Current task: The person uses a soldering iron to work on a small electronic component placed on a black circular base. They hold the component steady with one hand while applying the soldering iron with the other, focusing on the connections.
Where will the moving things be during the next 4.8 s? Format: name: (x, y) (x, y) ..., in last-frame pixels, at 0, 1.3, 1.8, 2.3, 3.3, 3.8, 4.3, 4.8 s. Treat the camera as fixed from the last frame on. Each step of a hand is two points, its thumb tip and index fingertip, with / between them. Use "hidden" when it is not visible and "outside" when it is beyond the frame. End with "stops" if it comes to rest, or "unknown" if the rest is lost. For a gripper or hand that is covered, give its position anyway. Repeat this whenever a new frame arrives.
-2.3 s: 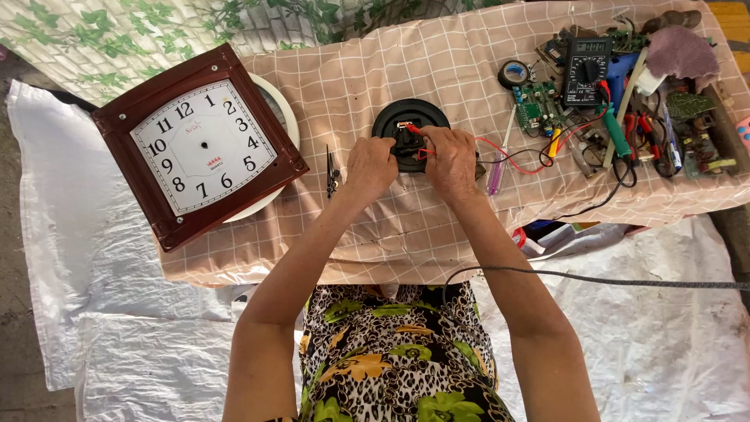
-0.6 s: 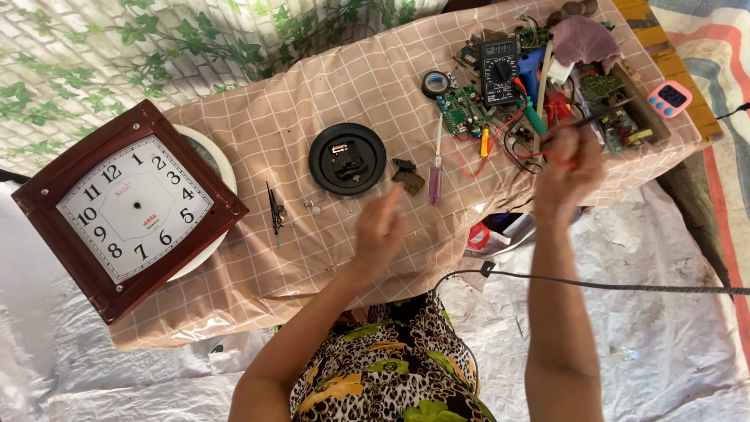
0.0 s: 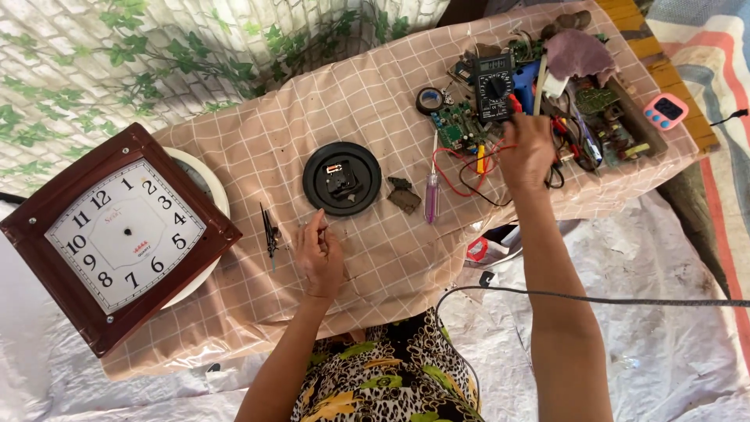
silver and blue pen-like tool: (589, 142) (589, 142) (589, 142) (583, 130) (603, 128) (626, 120) (625, 123) (624, 128)
right hand: (505, 126)/(512, 120) (499, 145)/(494, 102) (554, 137)/(549, 115) (596, 149)/(595, 139) (612, 150)/(618, 145) (644, 148)/(640, 137) (634, 130)/(644, 115) (502, 161)/(508, 157)

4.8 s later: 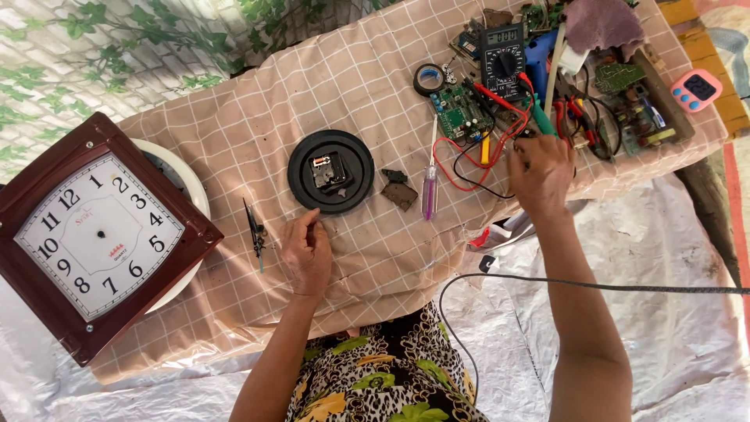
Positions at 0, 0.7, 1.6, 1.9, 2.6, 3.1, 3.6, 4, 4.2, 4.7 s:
left hand: (313, 224)/(317, 212) (314, 224)/(317, 213) (314, 225)/(315, 213) (313, 227)/(315, 213) (315, 227)/(316, 214) (314, 227)/(316, 214) (314, 228)/(316, 214) (312, 229)/(312, 215) (325, 232)/(324, 219) (475, 48)/(470, 27)
right hand: (509, 151)/(517, 147) (530, 130)/(540, 116) (478, 78)/(530, 37) (477, 78)/(528, 39) (499, 72)/(503, 64) (503, 69)/(510, 76) (497, 65)/(507, 72) (497, 68)/(508, 74) (494, 75)/(503, 76) (494, 79)/(504, 81)

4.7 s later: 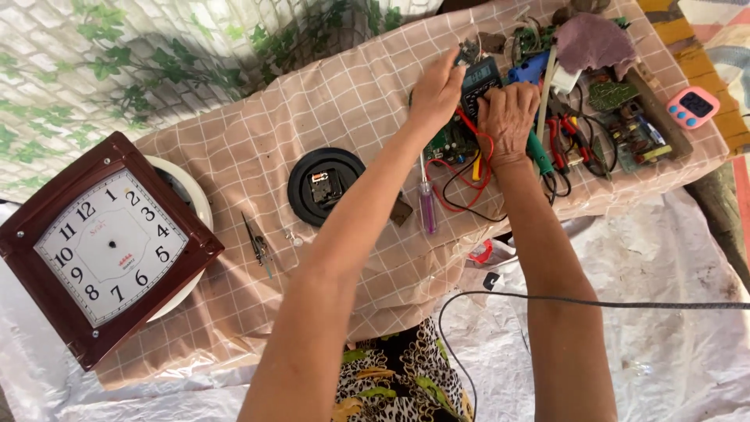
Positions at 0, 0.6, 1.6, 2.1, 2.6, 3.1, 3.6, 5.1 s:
green-handled soldering iron: (538, 151) (538, 151) (538, 151) (538, 151) (538, 151) (538, 151) (511, 128) (298, 276)
black digital multimeter: (484, 88) (483, 88) (471, 101) (474, 102) (465, 106) stops
black circular base with clock mechanism: (325, 185) (325, 185) (325, 185) (325, 185) (325, 185) (325, 185) (325, 185) (344, 185)
left hand: (461, 67)/(457, 47) (465, 70)/(471, 65) (444, 75)/(448, 73) (455, 75)/(453, 70) (450, 195)/(455, 176) (360, 273)/(370, 259) (353, 268)/(357, 254) (354, 209)/(298, 183)
right hand: (481, 95)/(490, 97) (486, 90)/(492, 97) (484, 124)/(503, 95) (551, 138)/(555, 131) (541, 129)/(554, 111) (532, 134)/(542, 127) (532, 150)/(539, 141) (400, 232)/(390, 224)

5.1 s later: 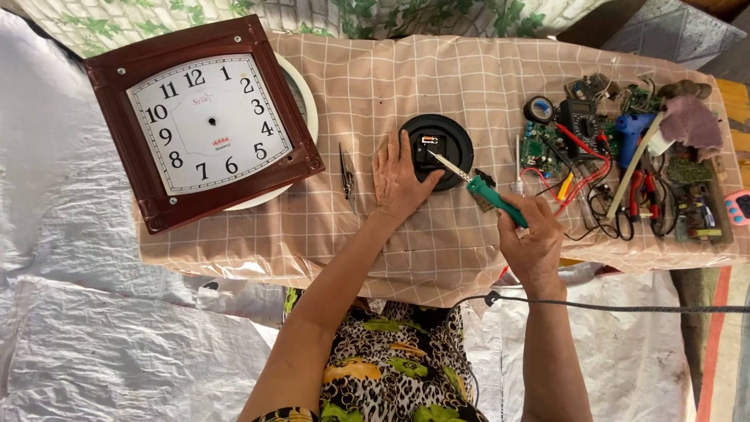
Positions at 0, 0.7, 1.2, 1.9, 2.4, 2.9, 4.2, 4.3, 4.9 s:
green-handled soldering iron: (487, 193) (456, 170) (443, 161) (477, 178) (484, 164) (462, 148) (458, 148) (461, 150) (453, 146)
left hand: (443, 175)/(405, 131) (437, 176)/(416, 131) (437, 174)/(423, 133) (444, 177)/(433, 129) (434, 172)/(437, 135) (441, 174)/(434, 140) stops
right hand: (503, 207)/(502, 196) (506, 207)/(507, 194) (501, 209)/(503, 196) (493, 219)/(499, 207) (503, 211)/(510, 201) (501, 206)/(507, 194) (495, 210)/(501, 200) stops

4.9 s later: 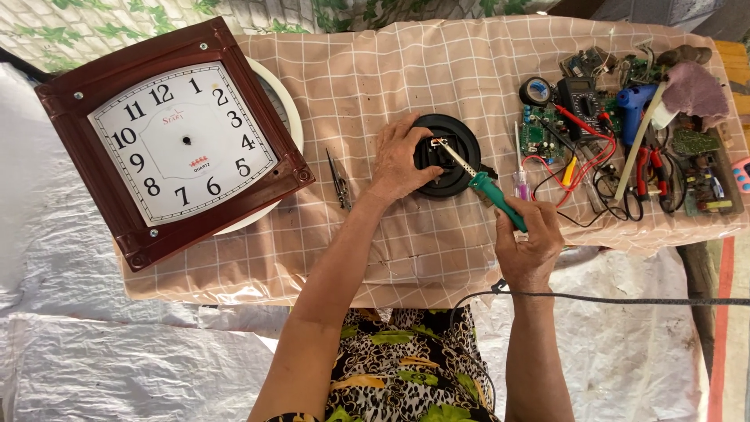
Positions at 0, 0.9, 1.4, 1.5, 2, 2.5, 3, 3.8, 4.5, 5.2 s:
green-handled soldering iron: (489, 190) (487, 193) (487, 202) (487, 202) (478, 203) (477, 203) (478, 204) (476, 201) (484, 196) (490, 198)
right hand: (501, 207)/(508, 198) (499, 211)/(504, 201) (500, 218)/(508, 209) (501, 218)/(507, 210) (490, 220)/(496, 213) (488, 221)/(495, 216) (488, 224)/(495, 218) (487, 220)/(493, 215) (496, 214)/(501, 207) (500, 216)/(507, 210)

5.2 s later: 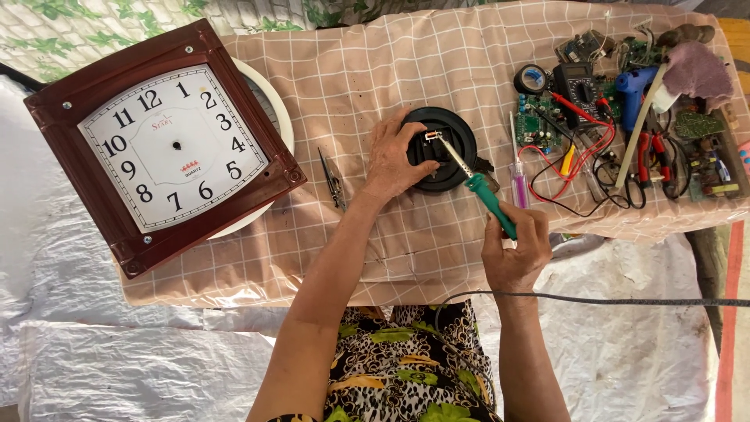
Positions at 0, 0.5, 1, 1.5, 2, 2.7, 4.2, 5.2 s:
right hand: (494, 210)/(501, 204) (491, 210)/(497, 203) (492, 212)/(500, 202) (488, 207)/(497, 199) (487, 211)/(495, 204) (488, 209)/(496, 202) (485, 213)/(493, 206) (503, 198)/(508, 187)

